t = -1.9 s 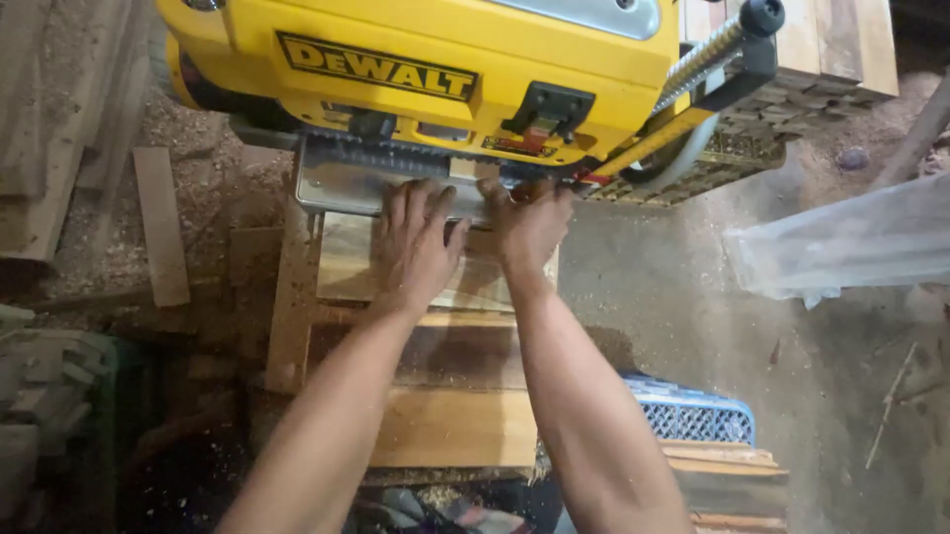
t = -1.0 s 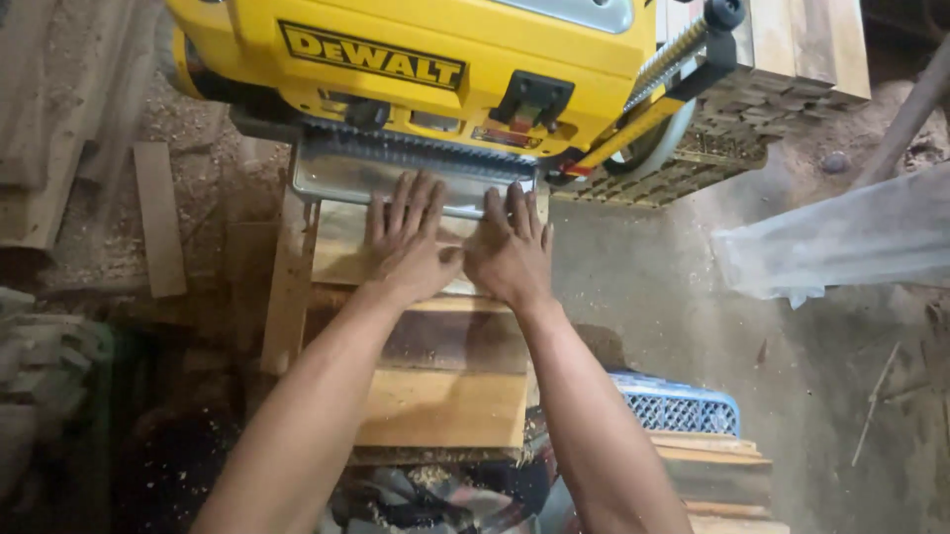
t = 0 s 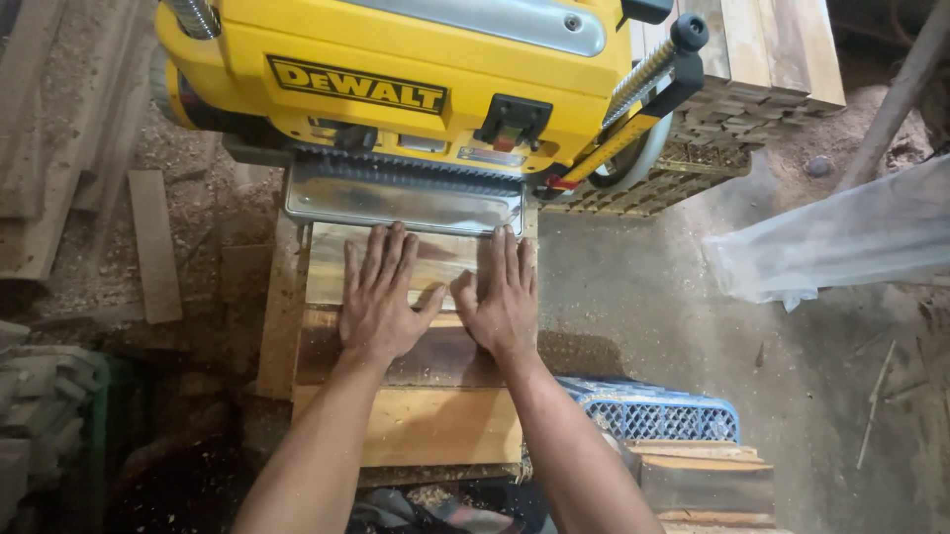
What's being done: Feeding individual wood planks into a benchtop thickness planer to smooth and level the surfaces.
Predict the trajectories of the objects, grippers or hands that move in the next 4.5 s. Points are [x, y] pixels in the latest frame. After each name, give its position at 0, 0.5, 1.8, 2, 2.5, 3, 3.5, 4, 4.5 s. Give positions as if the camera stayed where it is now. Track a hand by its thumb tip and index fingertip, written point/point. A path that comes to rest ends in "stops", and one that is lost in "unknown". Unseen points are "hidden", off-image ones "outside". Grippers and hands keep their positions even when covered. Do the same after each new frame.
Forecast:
dark plank with orange edges: [707, 484] [707, 484] [707, 484] [707, 484] [717, 489] [736, 515] [732, 481] [681, 441] [490, 335]
left hand: [445, 288]/[413, 234] [446, 287]/[420, 235] [616, 382]/[585, 344] [679, 477]/[679, 444] [661, 493]/[658, 462] [703, 530]/[699, 515] [746, 494]/[723, 472] [666, 473]/[658, 464] [472, 430]/[441, 373]
right hand: [465, 282]/[496, 231] [469, 279]/[491, 232] [657, 454]/[674, 440] [664, 502]/[685, 487] [691, 521]/[723, 506] outside outside outside/[719, 499] [520, 460]/[531, 400]

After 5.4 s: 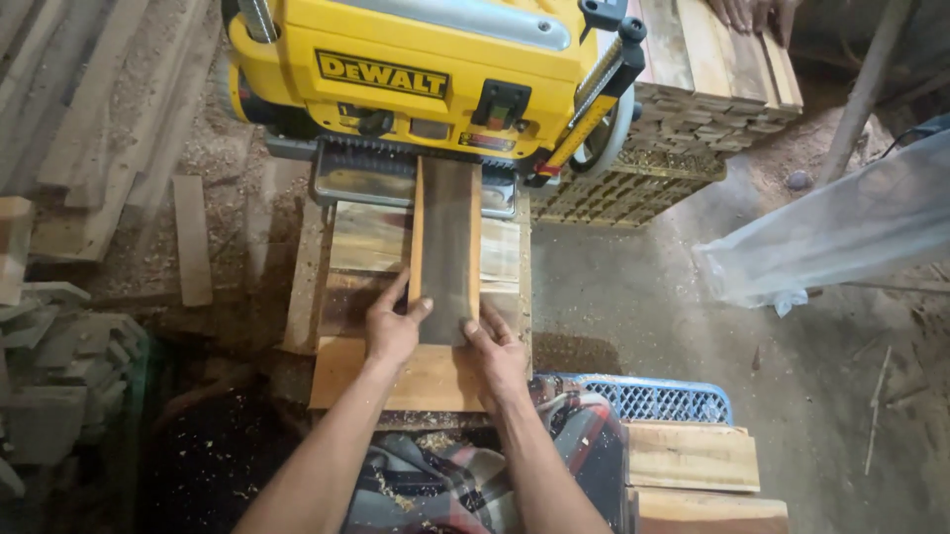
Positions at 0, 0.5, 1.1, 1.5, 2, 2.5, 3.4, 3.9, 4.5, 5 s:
dark plank with orange edges: [445, 249] [428, 286] [420, 290] [409, 280] [386, 308] outside outside hidden hidden hidden
light plank with reddish stripe: [712, 513] [712, 513] [712, 513] [712, 513] [712, 513] [712, 513] [712, 513] [712, 513] [712, 513] [692, 520]
left hand: [432, 301]/[406, 271] [419, 352]/[401, 325] [400, 357]/[391, 327] [329, 332]/[376, 298] [379, 401]/[360, 353] [3, 381]/[24, 338] outside [334, 338]/[336, 324] [655, 492]/[652, 476] [652, 520]/[642, 474]
right hand: [465, 325]/[480, 303] [451, 367]/[452, 337] [447, 381]/[454, 339] [477, 355]/[465, 313] [421, 405]/[422, 362] [177, 357]/[199, 300] [4, 240]/[42, 204] [344, 332]/[348, 309] [640, 524]/[657, 520] [610, 533]/outside

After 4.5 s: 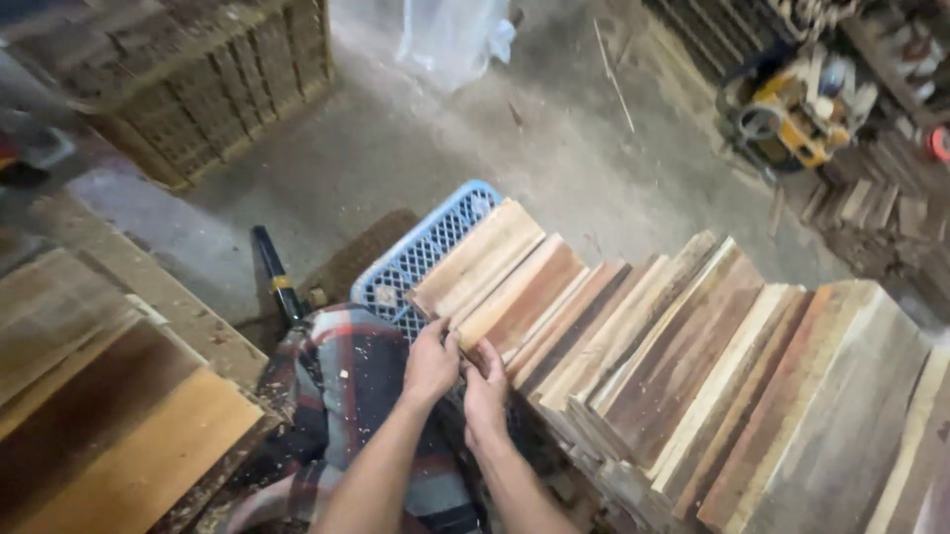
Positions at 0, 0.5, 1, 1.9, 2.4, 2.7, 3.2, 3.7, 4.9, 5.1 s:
light plank with reddish stripe: [522, 301] [518, 298] [531, 296] [347, 276] outside outside outside outside outside outside
left hand: [451, 333]/[447, 318] [473, 347]/[447, 318] [495, 349]/[497, 335] [364, 355]/[352, 314] [93, 518]/[47, 488] outside outside outside outside outside
right hand: [465, 361]/[480, 340] [460, 383]/[484, 358] [461, 392]/[488, 362] [408, 348]/[405, 309] [157, 462]/[147, 411] [93, 500]/[95, 438] outside outside/[36, 514] [2, 403]/outside outside

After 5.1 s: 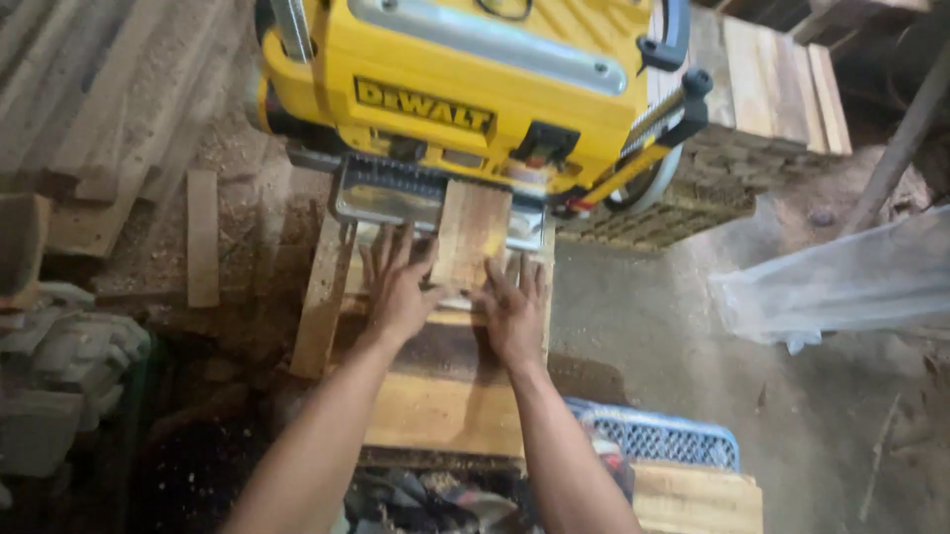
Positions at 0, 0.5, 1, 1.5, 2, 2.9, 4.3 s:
light plank with reddish stripe: [472, 237] [489, 188] [489, 188] [489, 188] hidden hidden hidden
left hand: [457, 298]/[438, 246] [460, 269]/[434, 234] stops
right hand: [472, 301]/[489, 266] [468, 279]/[513, 243] [465, 273]/[513, 239] stops

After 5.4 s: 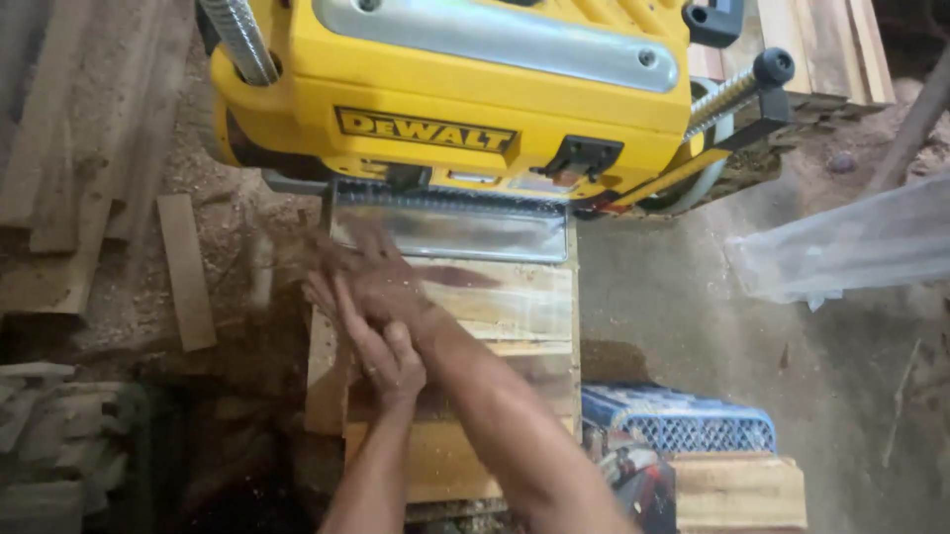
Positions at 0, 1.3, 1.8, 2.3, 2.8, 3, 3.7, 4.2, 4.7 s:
pale yellow plank: [738, 491] [738, 491] [738, 491] [738, 491] [738, 491] [743, 485] [743, 505] [761, 484] [676, 389]
left hand: [399, 327]/[334, 275] [512, 386]/[471, 342] [357, 327]/[292, 315] [536, 427]/[527, 357] [637, 448]/[624, 425] [721, 499]/[711, 470] [726, 527]/[721, 501] [769, 527]/[751, 498] [692, 488]/[701, 470]
right hand: [316, 291]/[322, 241] [576, 354]/[604, 335] [528, 399]/[569, 370] [558, 420]/[561, 380] [702, 500]/[726, 494] [722, 521]/[733, 509] outside/[740, 531] outside outside/[704, 510]

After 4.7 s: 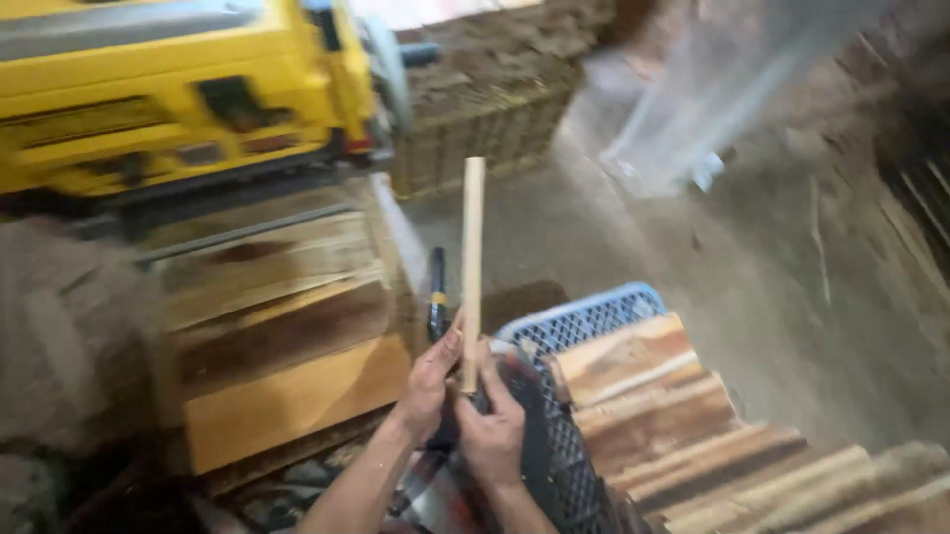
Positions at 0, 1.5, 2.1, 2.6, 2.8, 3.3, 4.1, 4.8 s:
pale yellow plank: [472, 274] [277, 292] [259, 311] [269, 308] [276, 305] [286, 280] [282, 261] [288, 255]
left hand: [452, 335]/[480, 324] [215, 389]/[290, 361] [181, 402]/[267, 363] [232, 389]/[275, 366] [238, 377]/[267, 358] [281, 386]/[255, 349] [271, 369]/[242, 340] [274, 347]/[245, 317]
right hand: [455, 384]/[477, 351] [263, 440]/[276, 374] [303, 430]/[296, 392] [298, 426]/[310, 364] [296, 406]/[307, 351] [302, 384]/[315, 336] [302, 360]/[307, 320] [289, 344]/[296, 298]

